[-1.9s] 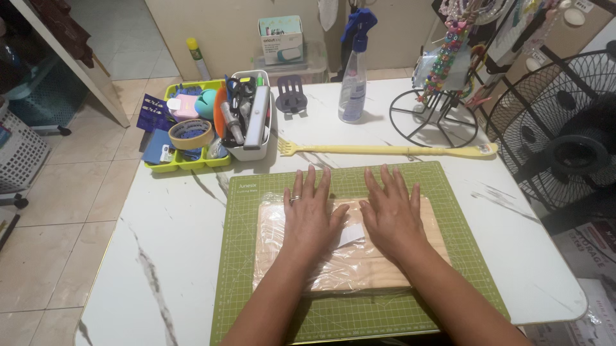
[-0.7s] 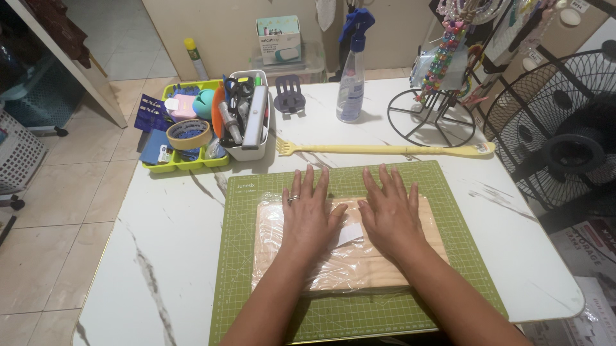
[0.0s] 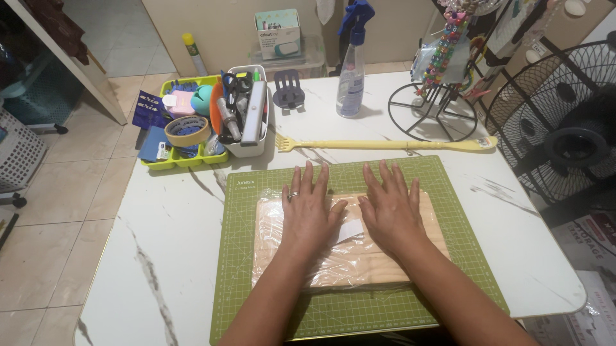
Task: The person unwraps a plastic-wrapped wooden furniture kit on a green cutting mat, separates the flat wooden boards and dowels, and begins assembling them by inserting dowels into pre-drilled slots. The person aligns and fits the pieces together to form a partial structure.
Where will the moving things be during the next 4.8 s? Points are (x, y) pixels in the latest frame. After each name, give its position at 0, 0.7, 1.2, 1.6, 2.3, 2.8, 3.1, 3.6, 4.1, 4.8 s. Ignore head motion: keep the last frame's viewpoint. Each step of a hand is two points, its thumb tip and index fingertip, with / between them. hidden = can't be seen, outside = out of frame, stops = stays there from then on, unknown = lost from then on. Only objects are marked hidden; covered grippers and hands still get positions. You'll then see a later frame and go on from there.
wooden board and dowel kit: (350, 240) (350, 240) (350, 238) (353, 224) (349, 224) (349, 223) (350, 223) (351, 225) (354, 223) (365, 214)
clear plastic wrapping bag: (332, 241) (332, 241) (328, 238) (331, 225) (326, 225) (325, 223) (325, 223) (327, 225) (328, 225) (337, 221)
left hand: (346, 204)/(323, 166) (292, 186)/(287, 185) (274, 229)/(255, 204) (298, 189)/(291, 179) (307, 177)/(304, 179) (306, 174)/(306, 183) (308, 174)/(309, 182) (311, 179)/(314, 173) (313, 183)/(314, 179) (313, 219)/(321, 204)
right hand: (362, 200)/(368, 167) (405, 188)/(403, 178) (429, 214)/(436, 193) (394, 183)/(396, 165) (339, 182)/(343, 182) (337, 177)/(339, 182) (338, 179)/(338, 181) (338, 178)/(338, 179) (330, 183)/(319, 180) (343, 207)/(363, 193)

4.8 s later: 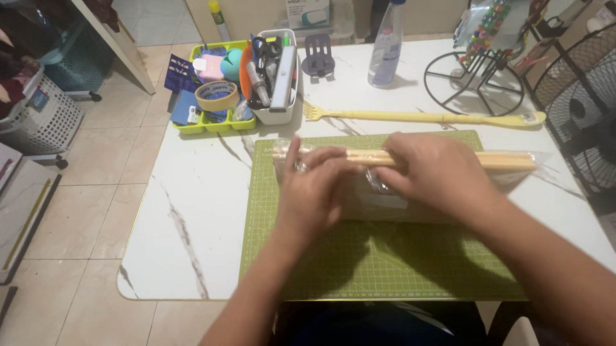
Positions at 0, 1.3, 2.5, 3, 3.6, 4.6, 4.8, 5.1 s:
wooden board and dowel kit: (399, 183) (399, 190) (389, 181) (380, 183) (375, 187) (379, 195) (378, 195) (375, 199)
clear plastic wrapping bag: (371, 186) (368, 193) (360, 184) (353, 186) (348, 192) (352, 196) stops
left hand: (346, 183)/(356, 167) (351, 171)/(350, 154) (340, 131)/(324, 134) (336, 143)/(329, 144) (331, 146)/(324, 148) (334, 151)/(336, 144) (333, 147)/(331, 147) (339, 150)/(332, 155)
right hand: (377, 174)/(398, 161) (369, 153)/(378, 156) (360, 154)/(358, 140) (354, 147)/(362, 143) (338, 167)/(335, 163) (343, 153)/(348, 155) stops

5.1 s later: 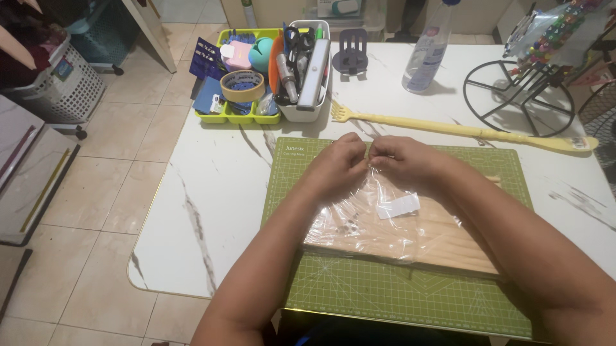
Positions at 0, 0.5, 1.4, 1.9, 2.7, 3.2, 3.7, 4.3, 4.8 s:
wooden board and dowel kit: (404, 215) (404, 215) (412, 222) (421, 220) (422, 221) (422, 229) (424, 230) (444, 223) (456, 192)
clear plastic wrapping bag: (375, 212) (373, 211) (373, 222) (374, 220) (361, 214) (351, 209) (345, 210) (364, 207) (379, 183)
left hand: (372, 161)/(363, 164) (351, 152)/(348, 157) (371, 152)/(355, 169) (375, 147)/(357, 172) (366, 142)/(349, 168) (330, 124)/(331, 143) (181, 129)/(189, 135) (354, 203)/(349, 205) (380, 168)/(355, 155)
right hand: (371, 161)/(378, 168) (373, 153)/(376, 162) (368, 199)/(391, 206) (404, 184)/(406, 208) (387, 279)/(397, 268) (383, 286)/(398, 279) (387, 268)/(401, 268) (424, 225)/(438, 220) (423, 168)/(431, 173)

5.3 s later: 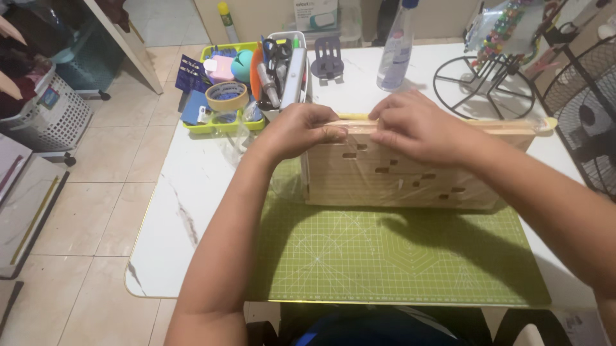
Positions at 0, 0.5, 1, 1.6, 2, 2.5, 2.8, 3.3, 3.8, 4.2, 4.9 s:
wooden board and dowel kit: (409, 167) (391, 183) (384, 198) (385, 199) (388, 202) (394, 210) (393, 210) (423, 194) (386, 209) (393, 204) (388, 185)
clear plastic wrapping bag: (351, 163) (357, 175) (360, 188) (355, 189) (356, 190) (356, 197) (346, 192) (365, 177) (355, 206) (357, 200) (346, 182)
left hand: (345, 136)/(339, 130) (335, 131)/(334, 134) (335, 131)/(334, 135) (338, 134)/(335, 140) (339, 138)/(336, 143) (343, 192)/(343, 175) (335, 231)/(345, 184) (354, 190)/(333, 171) (346, 186)/(335, 157) (345, 185)/(336, 161) (338, 215)/(342, 191)
right hand: (376, 144)/(393, 143) (368, 131)/(382, 149) (369, 125)/(382, 146) (362, 152)/(376, 169) (374, 163)/(393, 179) (363, 193)/(379, 190) (360, 218)/(372, 214) (386, 168)/(404, 173) outside/(481, 30) (372, 163)/(358, 145) (388, 218)/(383, 196)

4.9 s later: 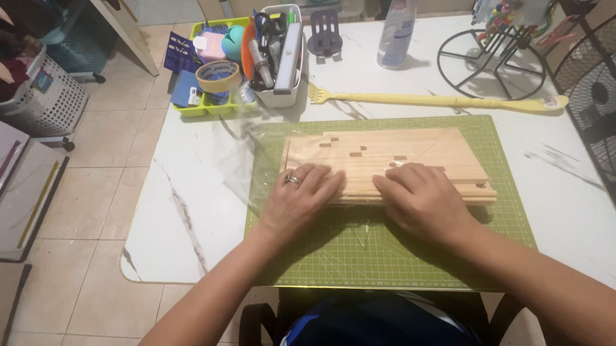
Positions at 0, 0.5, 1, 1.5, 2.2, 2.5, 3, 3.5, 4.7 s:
wooden board and dowel kit: (385, 166) (391, 143) (391, 136) (396, 143) (436, 117) (411, 153) (388, 173) stops
clear plastic wrapping bag: (342, 163) (320, 147) (325, 126) (339, 140) (384, 108) (363, 140) (347, 163) (340, 163) (340, 163)
strip of clear tape: (365, 229) (362, 200) (366, 136) (324, 103) (188, 110) (162, 108) (266, 78) (349, 92) (361, 110)
left hand: (333, 199)/(337, 174) (358, 214)/(358, 184) (364, 152)/(377, 145) (309, 78)/(313, 76) (180, 103)/(185, 103) (164, 61)/(174, 61) (278, 56)/(287, 58) (344, 82)/(342, 38) (355, 109)/(355, 105)
right hand: (385, 201)/(379, 178) (395, 152)/(385, 127) (396, 121)/(389, 101) (401, 138)/(392, 118) (470, 91)/(465, 73) (426, 113)/(423, 111) (377, 124)/(374, 109) (377, 97)/(375, 98) (416, 116)/(372, 115)

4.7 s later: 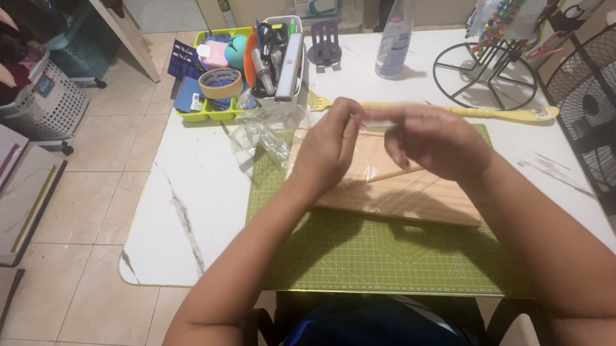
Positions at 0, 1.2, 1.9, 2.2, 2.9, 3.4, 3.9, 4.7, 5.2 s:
wooden board and dowel kit: (385, 177) (385, 177) (385, 177) (385, 177) (385, 177) (385, 177) (385, 177) (386, 176) (407, 173)
clear plastic wrapping bag: (354, 168) (354, 168) (354, 168) (354, 168) (354, 168) (354, 168) (354, 168) (341, 157) (336, 161)
strip of clear tape: (362, 115) (369, 103) (377, 127) (375, 136) (197, 61) (192, 126) hidden hidden hidden
left hand: (356, 115)/(356, 111) (363, 122)/(361, 107) (371, 140)/(368, 127) (367, 145)/(367, 135) (189, 64)/(189, 68) (178, 128)/(179, 123) (242, 117)/(239, 123) (240, 109)/(225, 95) (207, 114)/(195, 99)
right hand: (414, 122)/(372, 120) (386, 141)/(372, 104) (405, 146)/(370, 131) (389, 159)/(368, 138) (397, 157)/(383, 145) (390, 159)/(376, 150) (440, 142)/(429, 128) (465, 145)/(466, 142) (478, 132)/(479, 134)

